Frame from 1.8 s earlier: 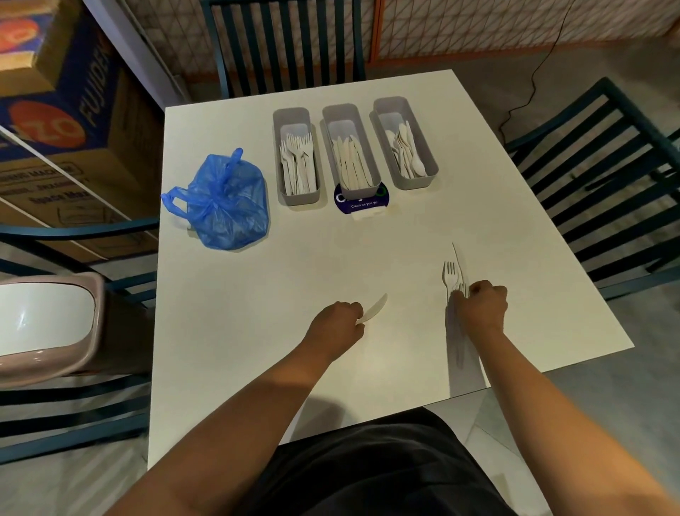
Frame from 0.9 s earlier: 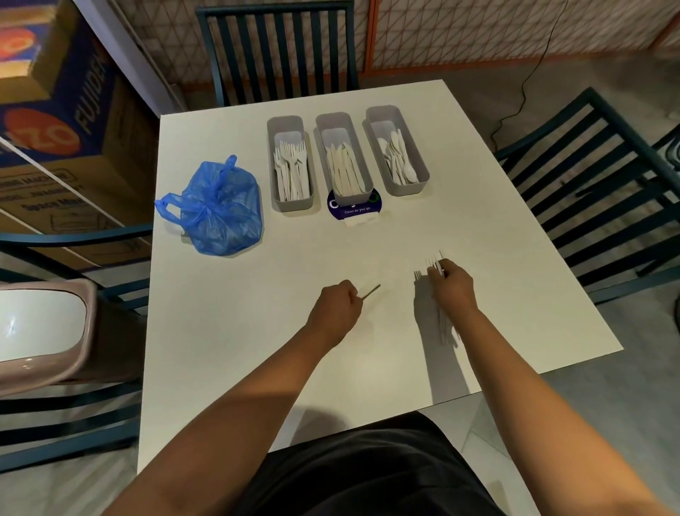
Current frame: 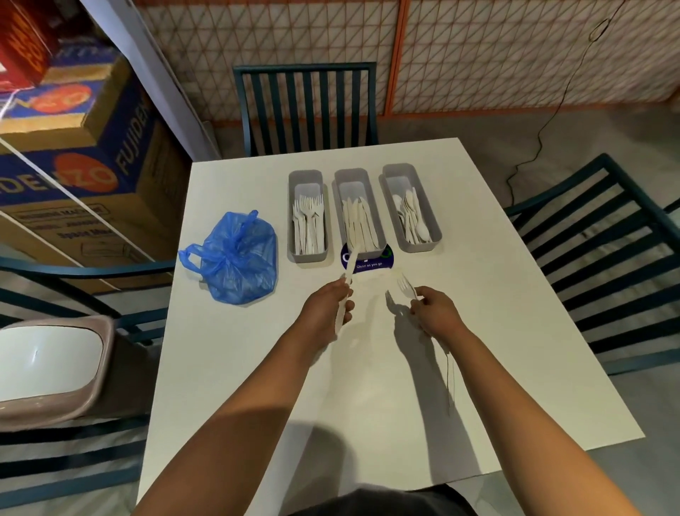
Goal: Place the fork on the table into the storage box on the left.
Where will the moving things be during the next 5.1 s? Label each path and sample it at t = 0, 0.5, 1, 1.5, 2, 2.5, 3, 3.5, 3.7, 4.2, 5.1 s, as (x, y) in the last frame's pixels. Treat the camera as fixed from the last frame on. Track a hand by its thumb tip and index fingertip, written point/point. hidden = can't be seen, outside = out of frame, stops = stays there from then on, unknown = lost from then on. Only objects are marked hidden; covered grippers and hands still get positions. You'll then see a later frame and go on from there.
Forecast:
white plastic knife: (346, 287) (340, 249) (357, 211) hidden hidden hidden hidden hidden hidden hidden hidden
white plastic fork: (414, 297) (411, 253) (400, 245) (371, 233) (312, 220) (316, 214) (319, 219) hidden hidden hidden hidden
white plastic fork: (445, 383) (445, 383) (445, 383) (445, 383) (445, 383) (445, 383) (445, 383) (445, 383) (452, 367) (433, 345) (334, 244)
white plastic knife: (453, 378) (453, 378) (453, 378) (453, 378) (453, 378) (453, 378) (453, 378) (453, 378) (459, 353) (463, 345) (385, 255)
left hand: (347, 289)/(352, 285) (337, 255)/(345, 248) (359, 214)/(352, 207) (375, 264)/(376, 273) (314, 237)/(309, 242) (314, 235)/(307, 230) (371, 291)/(377, 290) (451, 364)/(430, 340) (457, 371)/(433, 345) (422, 352)/(422, 345) (334, 246)/(332, 237)
right hand: (418, 302)/(406, 295) (419, 258)/(414, 248) (406, 250)/(400, 243) (369, 248)/(374, 241) (348, 306)/(348, 276) (346, 311)/(347, 275) (438, 294)/(437, 290) (465, 356)/(475, 360) (468, 360)/(480, 362) (475, 358)/(470, 362) (394, 261)/(392, 267)

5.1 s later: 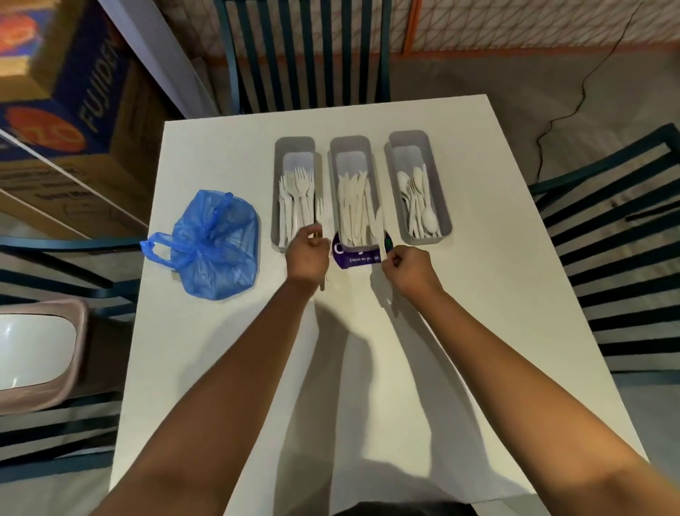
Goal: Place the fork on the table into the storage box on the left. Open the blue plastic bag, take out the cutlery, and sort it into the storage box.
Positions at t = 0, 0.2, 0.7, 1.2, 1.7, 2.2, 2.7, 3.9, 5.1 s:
white plastic fork: (320, 239) (299, 210) (292, 197) hidden hidden hidden hidden hidden hidden
white plastic knife: (382, 247) (370, 233) (361, 209) hidden hidden hidden hidden hidden hidden
blue plastic bag: (211, 246) (211, 246) (211, 246) (211, 246) (211, 246) (211, 250) (213, 279) (345, 377) (351, 374)
left hand: (320, 242)/(319, 228) (295, 223)/(291, 205) (290, 200)/(279, 188) (242, 218)/(236, 207) (176, 220)/(144, 212) (194, 237)/(196, 239) (190, 275)/(198, 279) (344, 404)/(359, 381) (305, 368)/(301, 344)
right hand: (390, 262)/(387, 268) (376, 230)/(374, 237) (362, 195)/(363, 192) (292, 236)/(285, 241) (232, 260)/(241, 251) (211, 264)/(226, 256) (218, 298)/(222, 279) (368, 374)/(352, 354) (391, 366)/(378, 337)

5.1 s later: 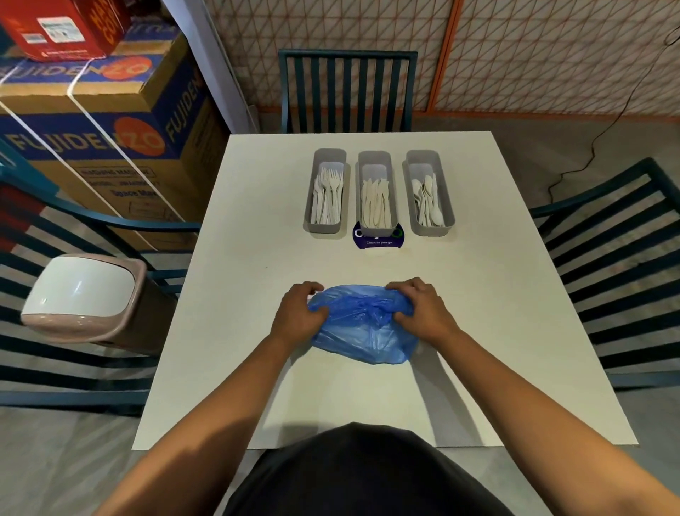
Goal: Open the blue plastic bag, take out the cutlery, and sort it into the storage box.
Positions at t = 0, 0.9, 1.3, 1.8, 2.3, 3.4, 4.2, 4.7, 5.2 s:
blue plastic bag: (361, 323) (363, 324) (361, 311) (362, 329) (361, 331) (377, 330) (374, 333) (365, 340) (366, 337)
bunch of white plastic cutlery: hidden hidden hidden hidden hidden hidden (379, 325) (382, 307) (343, 260)
left hand: (324, 307)/(323, 290) (356, 288)/(360, 292) (297, 273)/(301, 269) (353, 282)/(366, 287) (339, 318)/(331, 278) (367, 342)/(382, 319) (376, 323)/(376, 323) (378, 324)/(378, 311) (343, 223)/(352, 236)
right hand: (396, 314)/(387, 293) (398, 273)/(395, 275) (422, 244)/(417, 271) (376, 306)/(377, 308) (387, 330)/(392, 320) (400, 363)/(396, 302) (409, 342)/(403, 299) (415, 310)/(393, 287) (383, 270)/(374, 275)

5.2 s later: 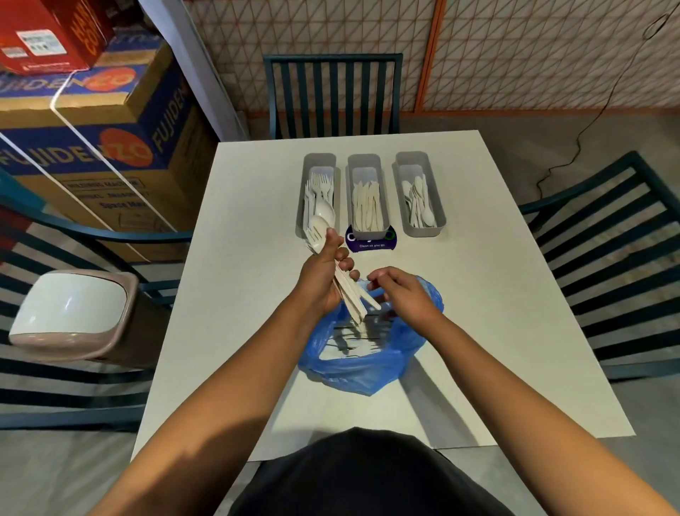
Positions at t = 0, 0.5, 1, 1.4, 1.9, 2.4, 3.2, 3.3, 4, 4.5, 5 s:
bunch of white plastic cutlery: (336, 266) (327, 266) (313, 263) (290, 235) (283, 210) (287, 212) (316, 217) (317, 217) (318, 214) (324, 222) (325, 224)
white plastic fork: hidden hidden (336, 246) (342, 221) (327, 205) (322, 193) hidden hidden hidden hidden hidden
white plastic knife: hidden hidden hidden hidden hidden hidden hidden (327, 231) (372, 203) hidden hidden
white plastic spoon: hidden hidden hidden hidden hidden hidden (315, 198) (316, 198) (317, 193) (328, 203) (405, 188)
left hand: (334, 228)/(344, 241) (337, 255)/(339, 260) (321, 253)/(325, 243) (297, 222)/(299, 213) (289, 203)/(290, 193) (295, 205)/(295, 197) (322, 211)/(321, 208) (322, 209)/(321, 207) (323, 202)/(323, 198) (332, 214)/(336, 209) (335, 210)/(334, 216)
right hand: (376, 274)/(367, 279) (349, 278)/(349, 280) (351, 263)/(340, 266) (344, 242)/(339, 245) (331, 219)/(329, 216) (317, 196)/(320, 196) (332, 228)/(322, 225) (327, 232)/(326, 224) (364, 199)/(378, 194) (331, 235)/(337, 234) (414, 217)/(411, 217)

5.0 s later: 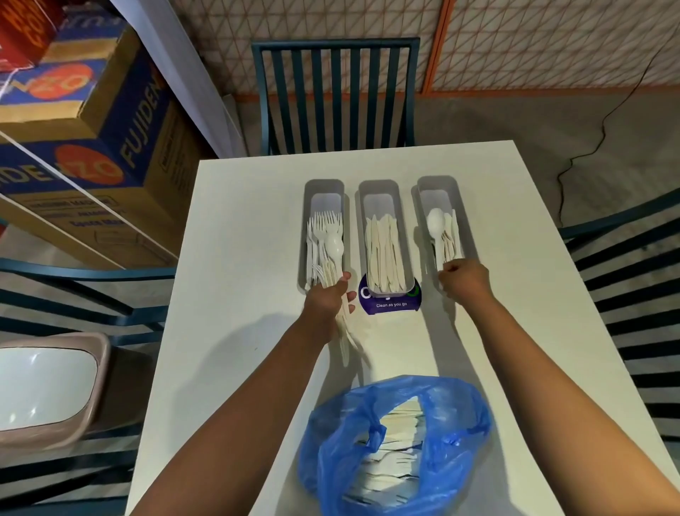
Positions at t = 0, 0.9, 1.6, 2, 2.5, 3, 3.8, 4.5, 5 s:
bunch of white plastic cutlery: (336, 291) (348, 293) (345, 302) (351, 304) (345, 306) (309, 309) (305, 296) (309, 284) (297, 292)
white plastic spoon: (338, 270) (368, 265) (454, 243) (458, 247) hidden hidden hidden hidden hidden
white plastic fork: hidden hidden (349, 291) (354, 282) (352, 289) (344, 248) (332, 237) hidden hidden
white plastic fork: hidden hidden hidden hidden hidden hidden hidden (339, 261) (333, 244)
left hand: (348, 275)/(346, 278) (367, 276)/(357, 281) (358, 282)/(365, 287) (364, 279)/(372, 271) (352, 283)/(364, 275) (325, 288)/(323, 280) (315, 268)/(313, 259) (313, 272)/(317, 271) (301, 284)/(306, 281)
right hand: (446, 277)/(445, 283) (355, 313)/(364, 321) (456, 271)/(466, 269) (365, 309)/(371, 327) (370, 307)/(361, 313) (354, 269)/(350, 273) (314, 288)/(310, 302) (353, 278)/(343, 283) (335, 256)/(339, 261)

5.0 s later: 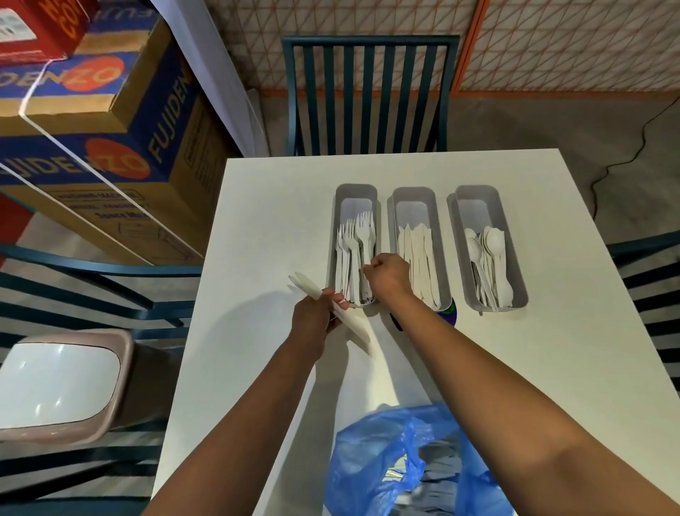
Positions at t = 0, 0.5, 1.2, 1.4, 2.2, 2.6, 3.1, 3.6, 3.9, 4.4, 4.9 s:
blue plastic bag: (409, 465) (409, 465) (409, 465) (409, 465) (409, 465) (409, 465) (409, 465) (416, 483) (403, 439) (409, 424) (412, 427)
white plastic knife: hidden hidden (368, 291) (378, 294) (412, 281) (428, 272) hidden hidden hidden hidden hidden
left hand: (332, 297)/(338, 294) (339, 284)/(348, 289) (367, 287)/(371, 284) (381, 296)/(372, 279) (417, 291)/(411, 267) (436, 258)/(436, 241) (470, 428)/(494, 441) (430, 461)/(431, 446) (424, 493)/(420, 459) (419, 463)/(402, 413) (430, 492)/(429, 417)
right hand: (368, 269)/(374, 274) (355, 271)/(356, 274) (420, 290)/(411, 286) (437, 278)/(430, 273) (430, 368)/(430, 332) (427, 363)/(430, 330) (438, 370)/(436, 351) (439, 426)/(449, 446) (445, 447)/(432, 440) (460, 462)/(452, 406) (461, 483)/(453, 416)

